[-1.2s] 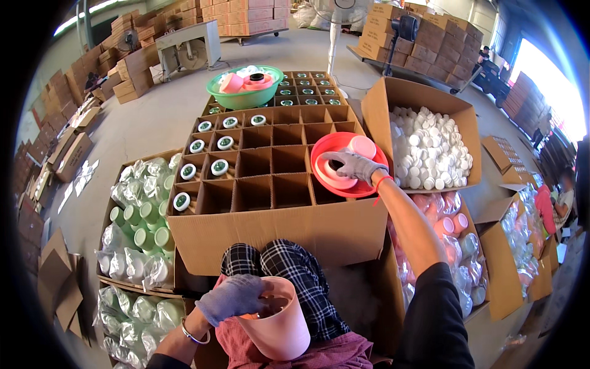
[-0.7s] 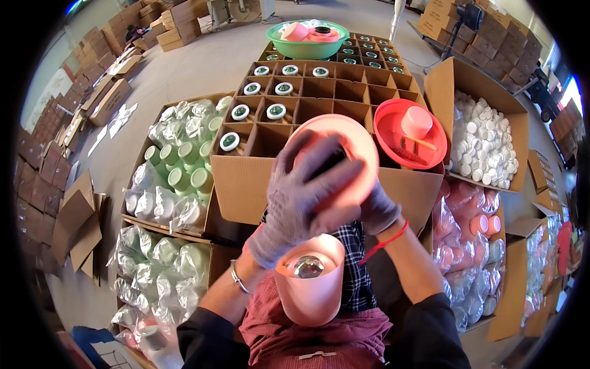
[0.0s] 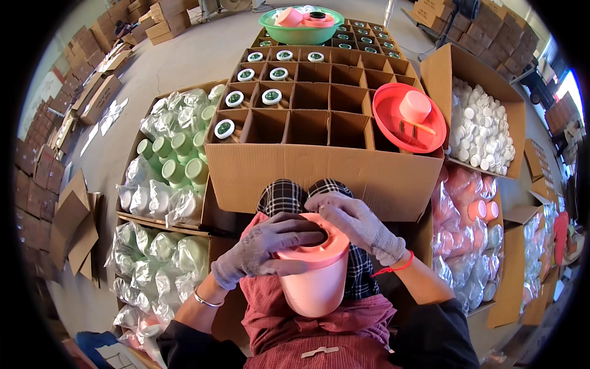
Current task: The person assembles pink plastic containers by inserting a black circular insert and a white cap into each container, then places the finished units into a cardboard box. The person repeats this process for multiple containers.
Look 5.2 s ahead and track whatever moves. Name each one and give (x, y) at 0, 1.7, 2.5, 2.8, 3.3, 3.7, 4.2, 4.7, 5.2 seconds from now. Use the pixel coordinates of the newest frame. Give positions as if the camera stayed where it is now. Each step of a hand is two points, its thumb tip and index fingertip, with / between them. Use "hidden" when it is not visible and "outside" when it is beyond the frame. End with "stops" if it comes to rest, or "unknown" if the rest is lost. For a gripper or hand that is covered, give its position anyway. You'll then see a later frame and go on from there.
pink thermos body: (313, 275) (281, 299) (255, 288) (252, 286) (265, 287) (277, 294) (323, 296) (332, 308) (370, 285)
pink thermos base with black insert: (312, 240) (306, 302) (260, 293) (260, 290) (270, 292) (285, 297) (349, 290) (376, 298) (411, 277)
left hand: (304, 274)/(319, 236) (258, 278)/(261, 256) (255, 268)/(255, 248) (252, 267)/(254, 247) (255, 267)/(259, 249) (257, 272)/(262, 256) (306, 283)/(310, 265) (327, 295)/(330, 283) (339, 278)/(332, 249)
right hand: (322, 209)/(314, 207) (343, 364)/(344, 355) (350, 338)/(345, 335) outside/(360, 361) outside (376, 348)/(384, 339) (358, 348)/(357, 344) (395, 336)/(400, 298) (419, 257)/(397, 233)

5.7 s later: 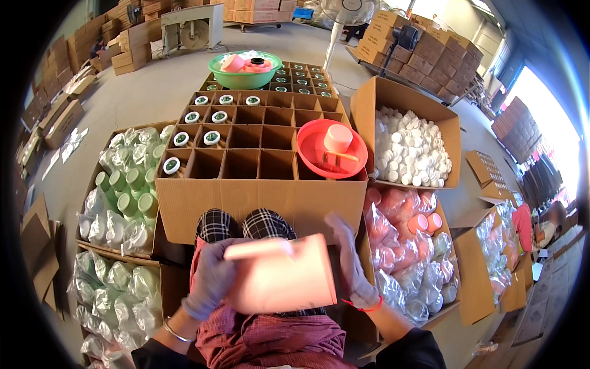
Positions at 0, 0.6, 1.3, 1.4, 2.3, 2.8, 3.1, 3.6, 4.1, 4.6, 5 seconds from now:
pink thermos body: (279, 275) (254, 234) (211, 240) (214, 241) (227, 240) (234, 245) (203, 227) (238, 196) (217, 200) (218, 185) (221, 190)
pink thermos base with black insert: (327, 269) (294, 220) (248, 227) (250, 229) (264, 224) (232, 199) hidden hidden hidden hidden hidden
pink cup lid: (337, 138) (337, 138) (337, 138) (337, 138) (337, 138) (337, 138) (337, 138) (337, 138) (337, 138) (342, 140) (278, 202)
white stopper: hidden hidden hidden hidden hidden hidden hidden (317, 201) (290, 196) (276, 182) hidden
red-handled tool: (332, 166) (332, 166) (329, 153) (333, 138) (269, 192) (340, 162) stops
left hand: (251, 263)/(260, 254) (217, 227)/(216, 216) (189, 220)/(194, 216) (197, 222)/(198, 217) (184, 237)/(185, 221) (198, 238)/(201, 214) (195, 253)/(196, 246) (221, 232)/(232, 225) (218, 246)/(225, 238) (209, 220)/(217, 206) (209, 229)/(223, 222)
right hand: (322, 253)/(316, 230) (288, 222)/(279, 194) (334, 147)/(337, 145) (327, 147)/(323, 149) (260, 205)/(270, 207) (342, 160)/(347, 152) (386, 169)/(386, 160) (321, 207)/(330, 182) (274, 211)/(284, 180) (331, 139)/(344, 119) (281, 235)/(279, 210)

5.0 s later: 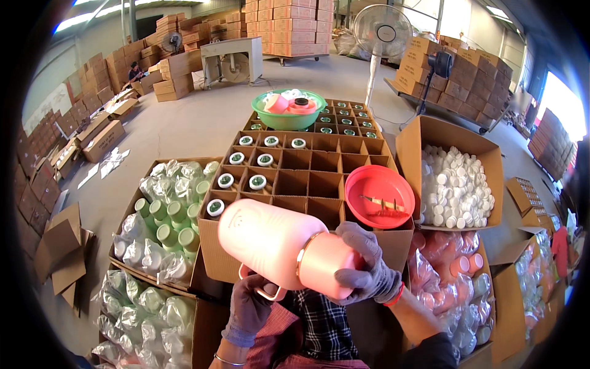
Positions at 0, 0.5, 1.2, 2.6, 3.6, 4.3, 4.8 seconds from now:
pink thermos body: (269, 242) (292, 324) (295, 345) (287, 325) (287, 325) (289, 348) (301, 349)
pink cup lid: (329, 266) (312, 270) (277, 301) (284, 302) (284, 302) (289, 307) (285, 309)
clear plastic bag: hidden hidden hidden (447, 238) (293, 226) (288, 325) (300, 340)
left hand: (254, 279)/(269, 272) (262, 317)/(271, 304) (244, 331)/(252, 334) (252, 254)/(257, 244) (258, 228)/(268, 223) (260, 368)/(261, 352) outside
right hand: (328, 295)/(330, 276) (302, 256)/(298, 251) (329, 305)/(330, 284) (453, 232)/(446, 229) (298, 247)/(300, 211) (329, 351)/(329, 338) outside/(337, 344)

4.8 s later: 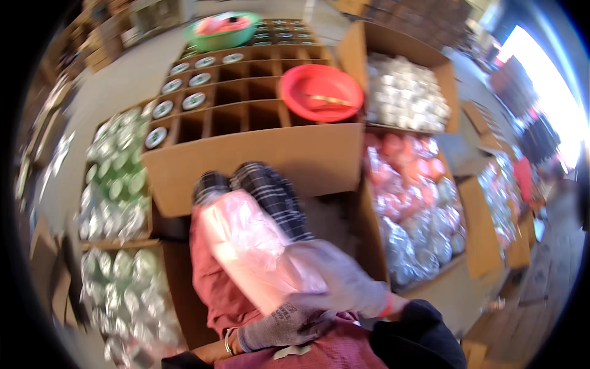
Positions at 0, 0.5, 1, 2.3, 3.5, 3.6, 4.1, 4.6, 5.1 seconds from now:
pink thermos body: (261, 265) (268, 271) (307, 263) (412, 163) hidden hidden hidden hidden hidden
pink cup lid: (228, 218) (262, 217) (368, 231) (447, 196) hidden hidden hidden hidden hidden
clear plastic bag: (256, 254) (267, 250) (323, 256) (418, 169) hidden hidden hidden hidden hidden
pink thermos body: hidden hidden hidden (429, 158) (429, 158) (423, 151) (504, 59) (429, 105) (313, 177)
pink cup lid: hidden (418, 166) (418, 166) (418, 166) (418, 166) (423, 160) (375, 93) (280, 204) (219, 203)
left hand: (321, 328)/(333, 313) (340, 329)/(350, 318) (326, 333)/(336, 318) (251, 205)/(263, 201) (233, 197)/(247, 209) (233, 196)/(247, 207) (268, 141)/(278, 128) (233, 218)/(217, 187) (210, 239)/(196, 215)
right hand: (297, 286)/(296, 248) (308, 256)/(307, 243) (322, 275)/(317, 259) (410, 192)/(403, 190) (403, 184)/(403, 185) (406, 178)/(407, 180) (409, 156)/(404, 141) (282, 231)/(256, 195) (222, 226)/(210, 189)

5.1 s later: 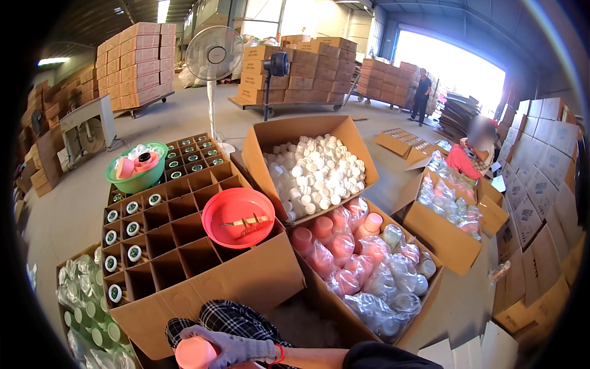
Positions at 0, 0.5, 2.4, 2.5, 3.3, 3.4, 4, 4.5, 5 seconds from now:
yellow-handled knife: (247, 221) hidden (190, 287) (188, 287) (193, 312) (193, 311) (216, 327) outside outside
pink thermos body: (242, 344) outside outside outside (109, 345) (111, 343) (128, 331) (149, 326) (164, 320)
pink cup lid: (195, 353) (230, 204) (235, 202) stops
left hand: outside/(181, 358) (215, 360)/(203, 336) (202, 361)/(195, 318) (201, 359)/(193, 318) (197, 340)/(166, 307) (199, 340)/(170, 307) (207, 341)/(187, 316) (206, 344)/(193, 332) (214, 352)/(187, 336)
right hand: (206, 365)/(183, 337) (223, 213)/(234, 192) (198, 295)/(199, 297) (199, 294)/(199, 296) (206, 318)/(202, 312) (209, 317)/(203, 311) (215, 327)/(220, 324) (220, 351)/(221, 359) (213, 363)/outside

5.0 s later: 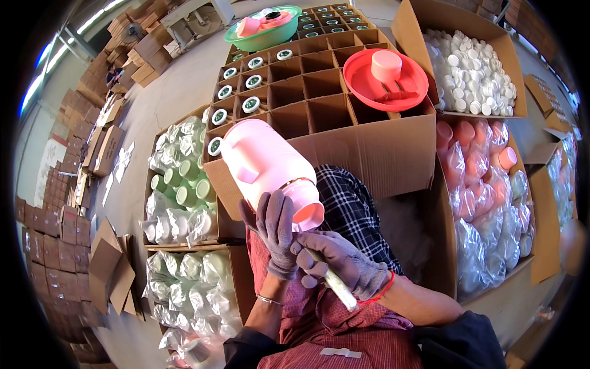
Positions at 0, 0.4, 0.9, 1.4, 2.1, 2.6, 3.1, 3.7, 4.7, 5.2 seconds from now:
yellow-handled knife: (336, 282) (330, 300) (373, 69) (390, 86) stops
pink thermos body: (267, 168) (279, 170) (261, 151) (280, 247) (279, 269) (280, 260) (280, 260) (303, 249) (315, 231) (315, 231)
pink thermos base with black insert: hidden hidden (322, 120) (310, 206) (316, 234) (273, 169) (331, 194) (371, 82) stops
silver glass liner: hidden hidden hidden hidden hidden hidden hidden hidden (254, 138) (275, 176)
left hand: (311, 227)/(288, 199) (313, 220)/(280, 201) (219, 202)/(204, 179) (254, 235)/(259, 219) (286, 262)/(289, 218) (248, 189)/(272, 172) (327, 228)/(340, 215) (280, 221)/(297, 217) (229, 151)/(262, 132) (239, 158)/(247, 142)
right hand: (303, 241)/(295, 248) (312, 243)/(299, 246) (374, 77)/(379, 71) (311, 250)/(301, 225) (350, 241)/(333, 211) (289, 188)/(262, 148) (338, 199)/(313, 170) (298, 94)/(299, 83) (255, 142)/(229, 121) (339, 191)/(322, 171)

